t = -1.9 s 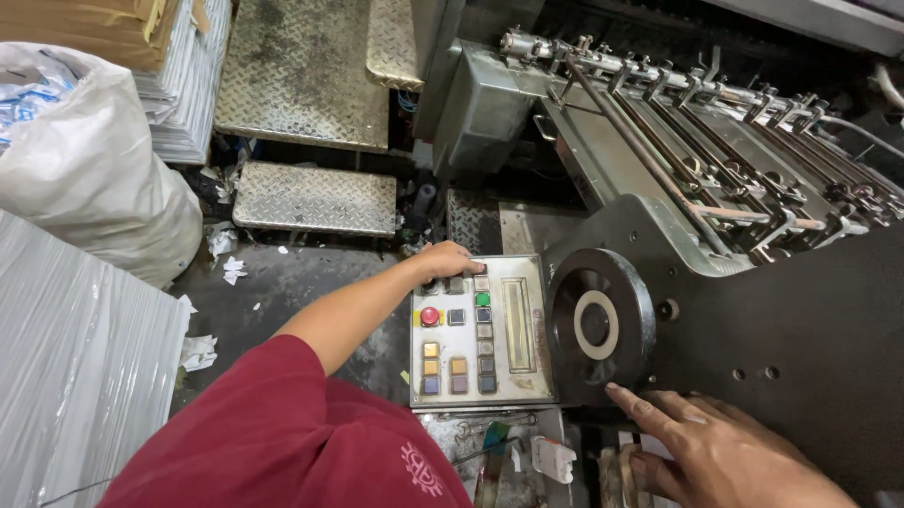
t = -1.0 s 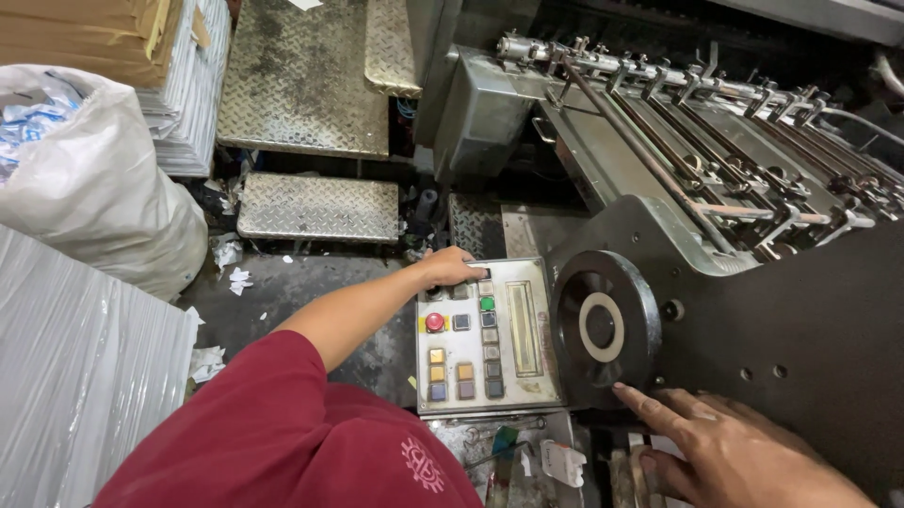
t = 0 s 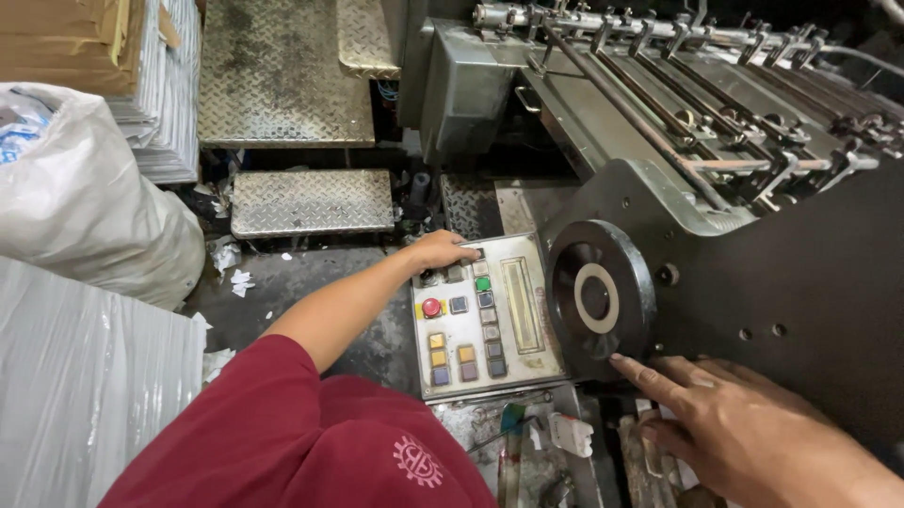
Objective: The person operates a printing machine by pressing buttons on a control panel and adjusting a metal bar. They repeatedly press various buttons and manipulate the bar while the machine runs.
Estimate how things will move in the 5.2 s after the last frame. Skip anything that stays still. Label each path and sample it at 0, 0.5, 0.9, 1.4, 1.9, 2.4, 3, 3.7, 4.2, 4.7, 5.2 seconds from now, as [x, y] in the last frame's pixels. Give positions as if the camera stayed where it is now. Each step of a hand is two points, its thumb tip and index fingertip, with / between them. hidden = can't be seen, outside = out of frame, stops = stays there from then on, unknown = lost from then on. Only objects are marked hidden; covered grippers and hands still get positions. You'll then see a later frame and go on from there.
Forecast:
right hand: [649, 435]/[627, 356] [657, 426]/[636, 353] [656, 433]/[632, 362] [653, 429]/[630, 352] [655, 445]/[625, 367] [652, 441]/[627, 368] [655, 437]/[627, 361] [645, 429]/[619, 355] [649, 432]/[619, 350] [664, 449]/[638, 377] [670, 456]/[640, 387]

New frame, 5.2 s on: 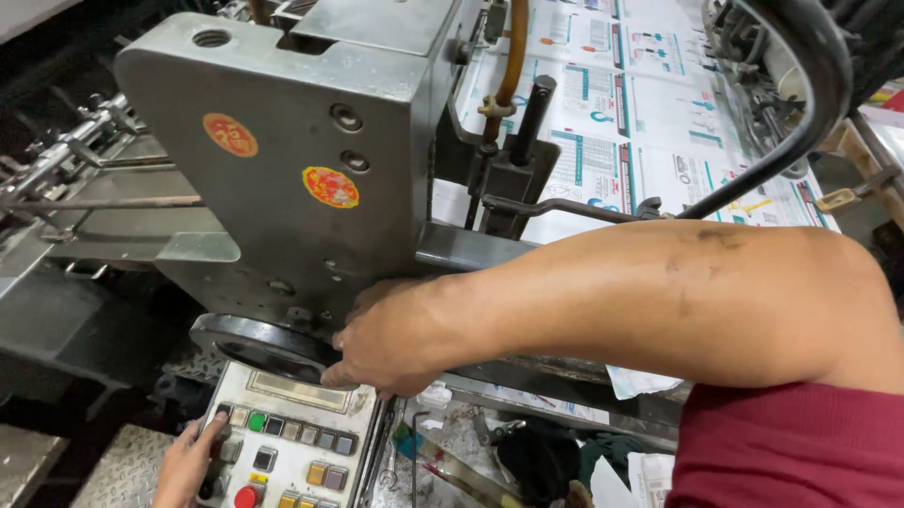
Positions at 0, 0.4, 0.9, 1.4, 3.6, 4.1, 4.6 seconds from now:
left hand: [220, 418]/[222, 418] [220, 417]/[222, 415] [219, 417]/[218, 418] [217, 418]/[207, 417] [222, 408]/[224, 414] [226, 405]/[228, 413] [242, 444]/[241, 440]
right hand: [387, 397]/[331, 386] [391, 393]/[331, 383] [370, 409]/[307, 385] [372, 402]/[314, 378] unknown

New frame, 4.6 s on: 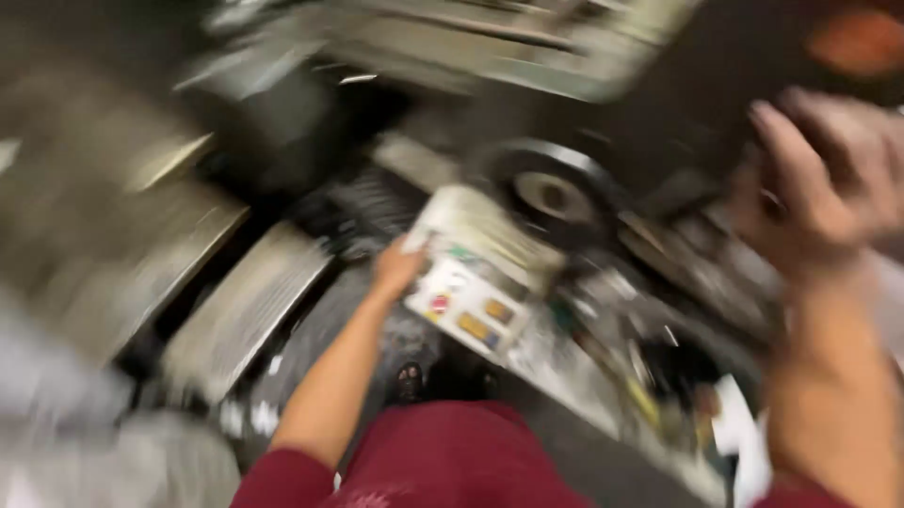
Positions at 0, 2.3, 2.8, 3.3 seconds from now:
printed paper sheet: hidden [802, 460] [795, 438] [799, 414]
right hand: [791, 153]/[805, 110] [763, 459]/[798, 472] [758, 448]/[795, 459] [770, 438]/[803, 448]

